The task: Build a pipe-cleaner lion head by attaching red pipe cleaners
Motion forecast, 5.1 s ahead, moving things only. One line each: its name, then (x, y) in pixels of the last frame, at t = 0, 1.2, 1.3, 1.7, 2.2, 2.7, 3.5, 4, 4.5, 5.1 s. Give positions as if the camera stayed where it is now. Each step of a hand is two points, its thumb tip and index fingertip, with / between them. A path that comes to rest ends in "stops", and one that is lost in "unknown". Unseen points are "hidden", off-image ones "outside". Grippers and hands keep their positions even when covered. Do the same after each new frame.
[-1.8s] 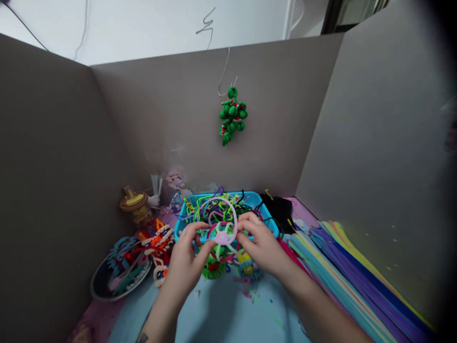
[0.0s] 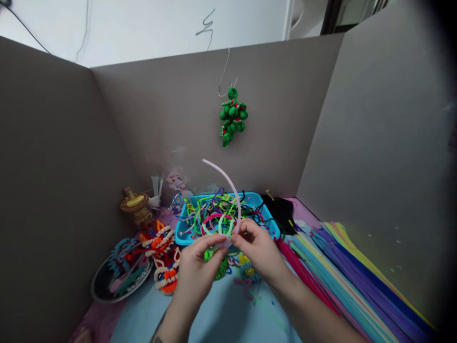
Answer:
pink and mint pipe-cleaner wheel frame: (224, 233) (213, 235) (212, 233) (221, 237) (223, 236) (223, 232) (202, 230) (225, 235) (227, 234) (222, 234)
left hand: (224, 247)/(226, 241) (218, 246)/(214, 235) (217, 245)/(213, 235) (223, 251)/(223, 241) (226, 254)/(227, 243) (226, 243)/(218, 233) (208, 234)/(199, 228) (230, 247)/(225, 236) (230, 248)/(227, 238) (229, 248)/(228, 240)
right hand: (230, 235)/(236, 240) (276, 207)/(269, 205) (270, 209)/(266, 206) (251, 228)/(253, 226) (235, 240)/(239, 241) (240, 252)/(229, 251) (247, 326)/outside (235, 239)/(230, 237) (235, 236)/(232, 238) (235, 239)/(232, 246)

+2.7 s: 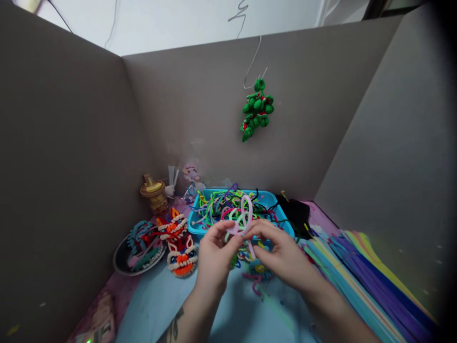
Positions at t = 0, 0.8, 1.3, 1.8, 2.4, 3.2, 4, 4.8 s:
pink and mint pipe-cleaner wheel frame: (240, 225) (220, 219) (242, 227) (243, 227) (238, 226) (240, 231) stops
left hand: (243, 235)/(234, 225) (224, 224)/(215, 218) (246, 240)/(241, 229) (246, 241)/(243, 230) (244, 241)/(244, 233) (242, 239)/(242, 239) (242, 236)/(232, 220) (238, 236)/(233, 227)
right hand: (255, 246)/(246, 243) (267, 315)/outside (251, 232)/(247, 230) (251, 230)/(248, 231) (251, 233)/(248, 239) (247, 239)/(246, 241) (245, 233)/(249, 243) (253, 231)/(251, 231)

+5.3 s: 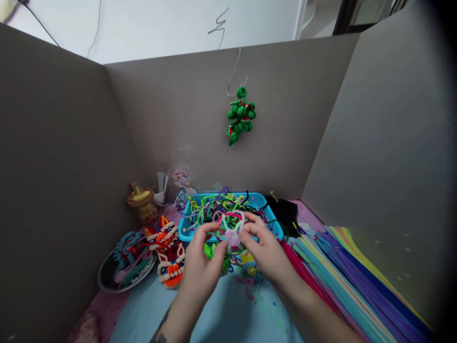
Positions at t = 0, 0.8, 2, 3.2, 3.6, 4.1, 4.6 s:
pink and mint pipe-cleaner wheel frame: (231, 234) (229, 235) (228, 236) (222, 230) (225, 231) (215, 227) (228, 232)
left hand: (223, 240)/(220, 231) (231, 241)/(227, 228) (230, 243)/(224, 228) (226, 234)/(217, 221) (229, 236)/(219, 223) (220, 230)/(208, 220) (233, 239)/(223, 226)
right hand: (238, 229)/(241, 242) (252, 226)/(243, 221) (270, 221)/(271, 220) (239, 242)/(236, 243) (243, 239)/(235, 243) (220, 331)/outside (238, 238)/(235, 239)

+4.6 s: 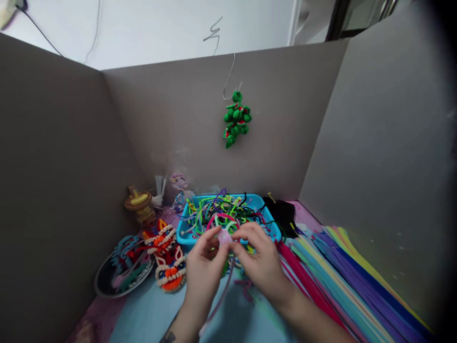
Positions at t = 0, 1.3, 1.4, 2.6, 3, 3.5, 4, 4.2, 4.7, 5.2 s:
pink and mint pipe-cleaner wheel frame: (225, 234) (218, 234) (218, 233) (229, 241) (227, 245) (226, 248) (231, 248) (232, 248) (230, 244) (233, 251)
left hand: (229, 241)/(220, 229) (222, 236)/(213, 227) (222, 237)/(213, 227) (230, 247)/(222, 235) (230, 249)/(220, 233) (224, 241)/(211, 231) (225, 255)/(229, 237) (227, 258)/(236, 241) (229, 251)/(227, 232) (231, 256)/(227, 239)
right hand: (234, 240)/(232, 242) (231, 257)/(221, 261) (229, 258)/(221, 262) (238, 241)/(237, 243) (232, 243)/(233, 250) (230, 246)/(231, 254) (233, 243)/(236, 254) stops

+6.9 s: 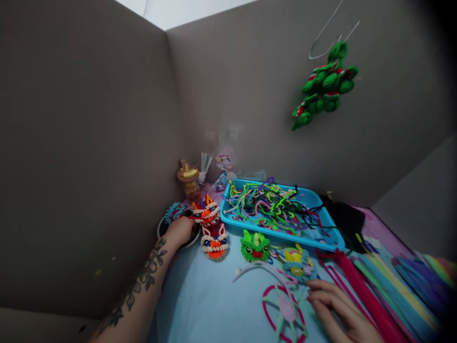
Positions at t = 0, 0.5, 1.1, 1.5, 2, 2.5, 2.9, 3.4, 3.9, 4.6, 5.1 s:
orange lion head with red pipe cleaners: (214, 245) (214, 245) (210, 245) (215, 273) (240, 323) (252, 317) stops
left hand: (198, 231)/(198, 225) (200, 229)/(200, 221) (183, 225)/(184, 229) (196, 246)/(198, 239) (228, 291)/(230, 301) (250, 296)/(259, 302) (244, 289)/(246, 300) (248, 286)/(244, 296) (237, 284)/(234, 277) (232, 283)/(231, 284) (236, 289)/(234, 288)
right hand: (313, 303)/(309, 304) (226, 254)/(222, 258) (200, 216)/(196, 220) (212, 239)/(210, 251) (245, 302)/(241, 309) (264, 302)/(261, 312) (261, 303)/(260, 309) (261, 302)/(258, 304) (269, 303)/(265, 312) stops

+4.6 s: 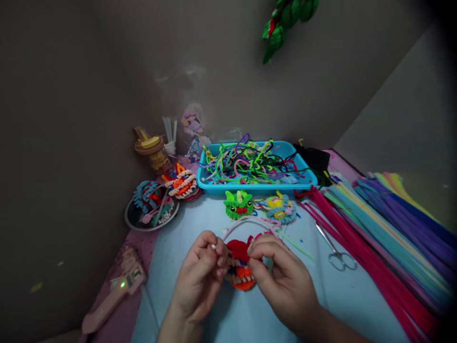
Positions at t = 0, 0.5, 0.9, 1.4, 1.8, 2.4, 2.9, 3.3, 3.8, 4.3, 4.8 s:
orange lion head with red pipe cleaners: (241, 270) (241, 269) (244, 271) (248, 277) (247, 275) (247, 274) (244, 274) (243, 276) (242, 269) (232, 262) (225, 263)
small white bead: (214, 247) (219, 251) hidden hidden hidden hidden (232, 238) hidden hidden hidden hidden
left hand: (216, 247)/(215, 248) (221, 251)/(219, 251) (234, 253)/(241, 254) (237, 255)/(241, 254) (235, 250)/(235, 242) (239, 249)/(235, 245) (225, 245)/(225, 242) (219, 243)/(216, 237) (211, 249)/(209, 249) (193, 234)/(190, 229) (177, 252)/(173, 250)
right hand: (256, 256)/(254, 267) (256, 255)/(252, 266) (255, 239)/(257, 243) (244, 249)/(248, 248) (242, 244)/(239, 239) (250, 247)/(241, 249) (239, 250)/(234, 241) (241, 251)/(235, 253) (278, 251)/(270, 250) (344, 251)/(342, 256) (347, 261)/(346, 265)

